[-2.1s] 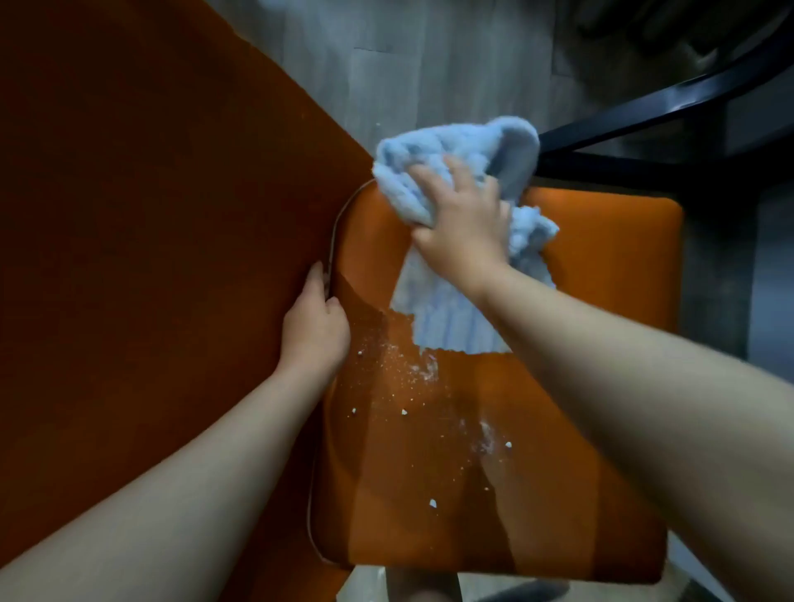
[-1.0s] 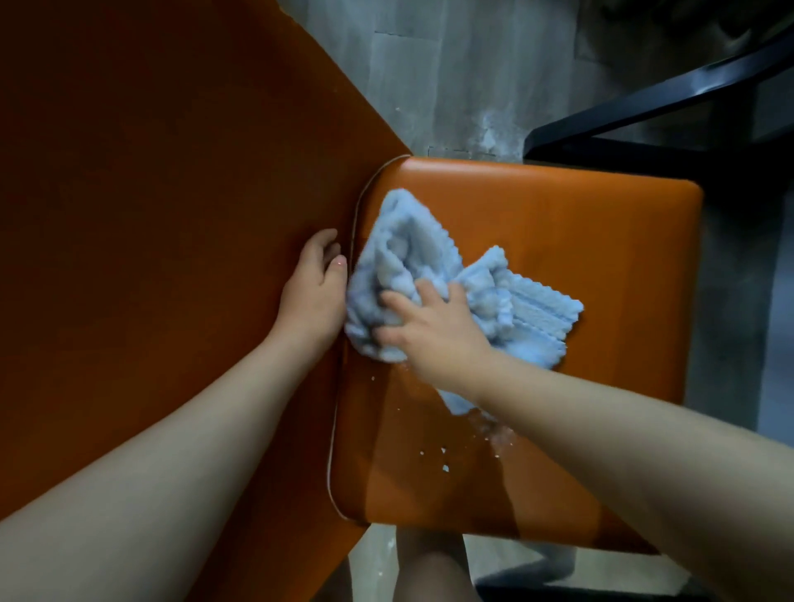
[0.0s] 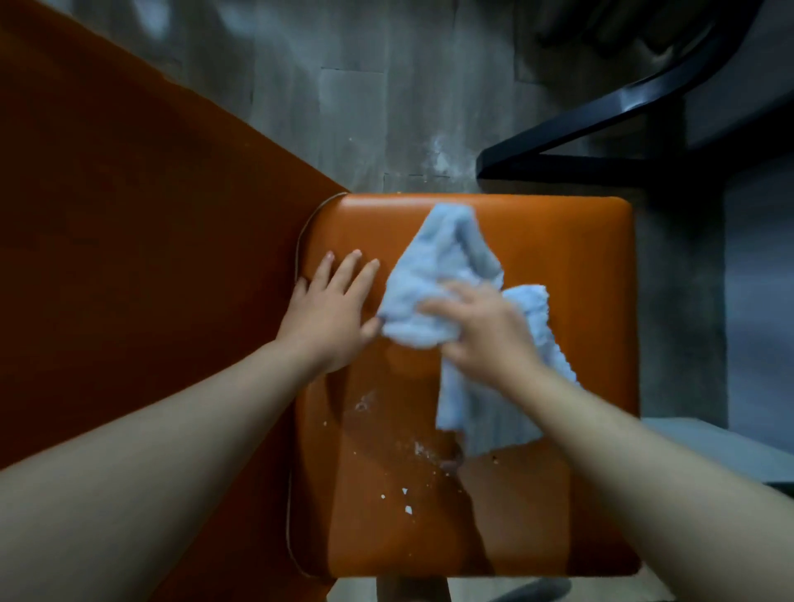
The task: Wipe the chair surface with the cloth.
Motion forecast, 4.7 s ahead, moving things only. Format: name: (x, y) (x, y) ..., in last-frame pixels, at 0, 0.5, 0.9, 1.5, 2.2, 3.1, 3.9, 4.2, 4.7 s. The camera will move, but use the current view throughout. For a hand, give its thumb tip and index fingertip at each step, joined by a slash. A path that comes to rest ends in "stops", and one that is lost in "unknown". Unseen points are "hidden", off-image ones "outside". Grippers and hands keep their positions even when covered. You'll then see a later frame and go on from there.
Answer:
light blue cloth: (474, 320) (581, 274) (466, 267) (387, 296) (372, 342) (403, 419) (536, 405) (528, 415) (525, 442)
left hand: (382, 314)/(371, 247) (420, 302)/(401, 236) (361, 325)/(354, 268) (274, 306)/(266, 264) (276, 350)/(285, 299) (289, 421)/(299, 367) (328, 451)/(357, 368) stops
right hand: (444, 341)/(417, 309) (544, 252)/(575, 202) (411, 278)/(406, 229) (353, 337)/(325, 301) (320, 378)/(288, 343) (371, 457)/(341, 430) (522, 426)/(512, 368) (493, 444)/(492, 393) (508, 465)/(505, 405)

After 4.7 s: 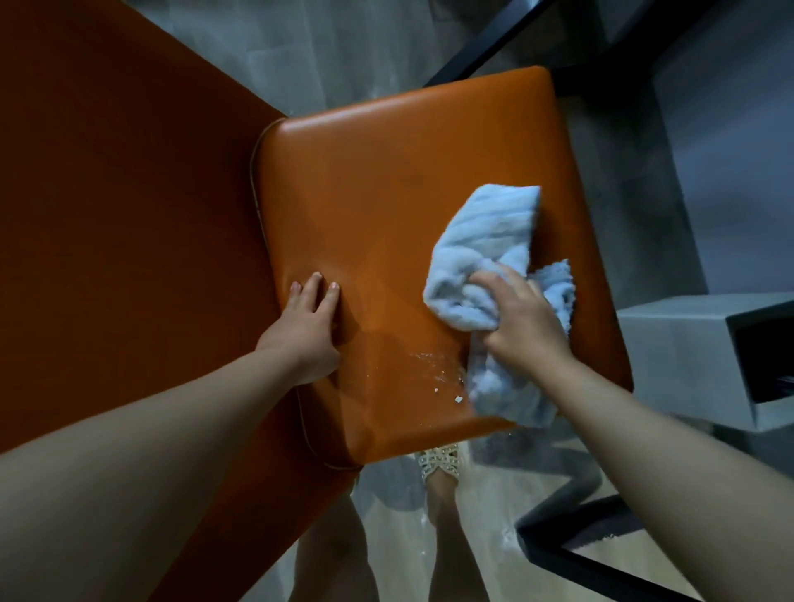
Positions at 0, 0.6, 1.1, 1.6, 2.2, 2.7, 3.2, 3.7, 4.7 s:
light blue cloth: (499, 295) (594, 277) (568, 321) (534, 315) (620, 357) (520, 267) (465, 365) (549, 442) (596, 496)
left hand: (324, 349)/(333, 272) (326, 349)/(333, 272) (324, 349)/(330, 274) (327, 349)/(331, 274) (329, 343)/(332, 273) (316, 339)/(310, 285) (310, 366)/(309, 318) (302, 419)/(314, 362) (321, 396)/(319, 348)
right hand: (489, 322)/(473, 268) (577, 288)/(589, 233) (551, 334)/(557, 282) (504, 359)/(503, 302) (629, 350)/(666, 325) (496, 292)/(490, 243) (468, 417)/(429, 387) (547, 456)/(525, 422) (576, 476)/(574, 446)

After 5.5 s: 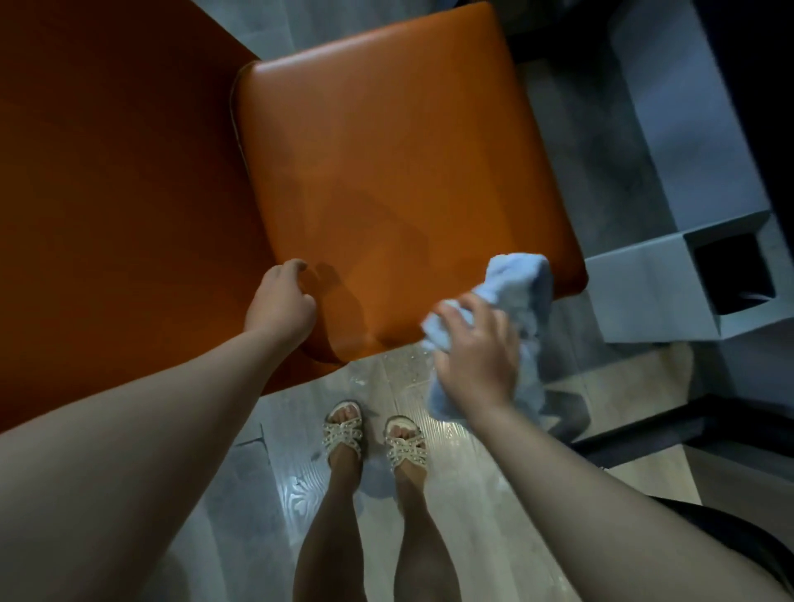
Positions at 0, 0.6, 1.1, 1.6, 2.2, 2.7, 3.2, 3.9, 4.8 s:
light blue cloth: (496, 333) (537, 359) (414, 300) (340, 156) (319, 19) (452, 19) (375, 42) (521, 94) (557, 254)
left hand: (300, 290)/(296, 254) (346, 326)/(338, 285) (403, 216)/(437, 240) (245, 98)/(243, 96) (272, 112)/(247, 72) (346, 99)/(317, 55) (373, 122)/(318, 61) (375, 123)/(317, 58) (382, 138)/(346, 102)
right hand: (442, 359)/(437, 319) (552, 363)/(560, 324) (423, 278)/(436, 226) (321, 124)/(366, 75) (285, 39)/outside (437, 16)/outside (313, 32)/(315, 25) (513, 33)/(521, 51) (569, 192)/(571, 210)

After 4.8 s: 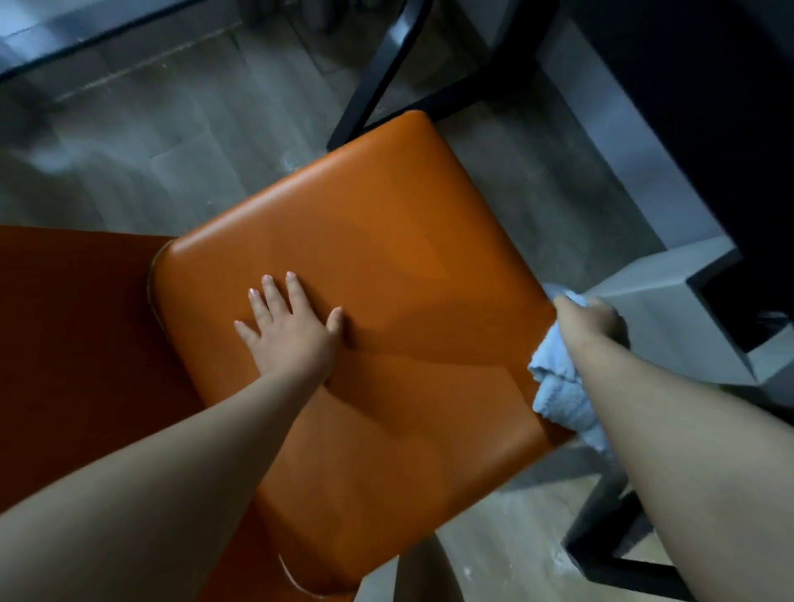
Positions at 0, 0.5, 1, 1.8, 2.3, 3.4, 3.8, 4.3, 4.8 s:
light blue cloth: (568, 370) (569, 424) (400, 598) outside outside (335, 441) (463, 556) (355, 519) (413, 519)
left hand: (337, 299)/(285, 266) (381, 360)/(336, 316) (305, 473)/(315, 407) (315, 563)/(325, 482) (305, 563)/(325, 482) (215, 439)/(235, 375) (232, 475)/(258, 402) (247, 497)/(277, 451) (280, 502)/(288, 414)
right hand: (564, 299)/(568, 311) (630, 379)/(610, 397) (444, 510)/(435, 521) (386, 581)/(382, 578) outside/(432, 587) (263, 494)/(246, 453) (433, 571)/(452, 545) (292, 567)/(292, 505) (393, 532)/(408, 469)

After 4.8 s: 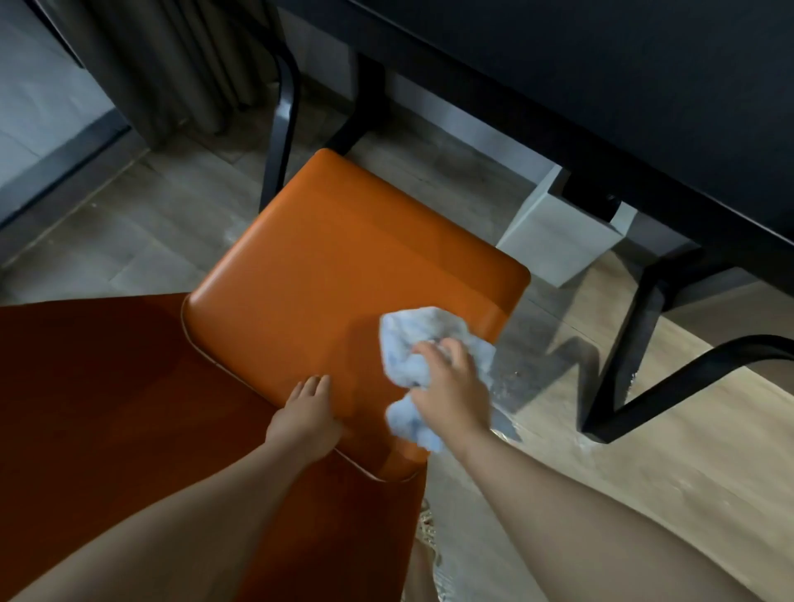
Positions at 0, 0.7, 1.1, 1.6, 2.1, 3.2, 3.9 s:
light blue cloth: (432, 367) (424, 358) (508, 367) (360, 366) (199, 333) (220, 455) (86, 211)
left hand: (346, 416)/(325, 365) (347, 409)/(321, 358) (344, 414)/(315, 367) (306, 367)/(321, 292) (211, 286)/(187, 301) (217, 331)/(243, 319) (95, 101)/(179, 161)
right hand: (424, 381)/(416, 342) (411, 386)/(393, 351) (489, 384)/(491, 349) (334, 364)/(316, 327) (310, 283)/(360, 272) (297, 436)/(315, 448) (51, 64)/(183, 96)

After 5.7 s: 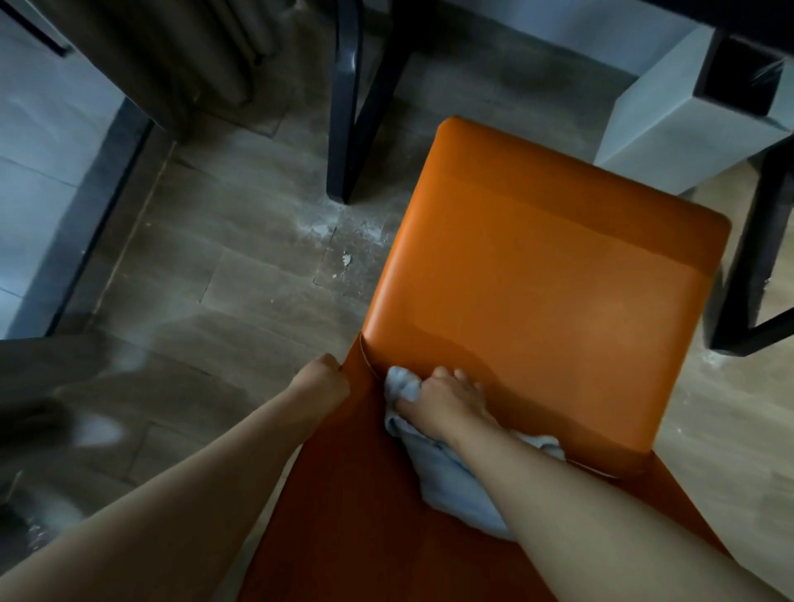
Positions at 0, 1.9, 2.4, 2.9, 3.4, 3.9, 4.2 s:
light blue cloth: (457, 457) (578, 424) (586, 463) (649, 501) (659, 513) (701, 555) (716, 562)
left hand: (334, 380)/(331, 376) (346, 376)/(337, 380) (354, 370)/(347, 346) (387, 396)/(383, 369) (435, 424)/(423, 397) (454, 448)/(435, 426) (457, 448)/(435, 430)
right hand: (403, 393)/(416, 395) (480, 432)/(469, 424) (519, 497)/(504, 478) (565, 480)/(555, 460) (554, 477)/(543, 458) (600, 481)/(624, 489) (601, 464)/(595, 444)

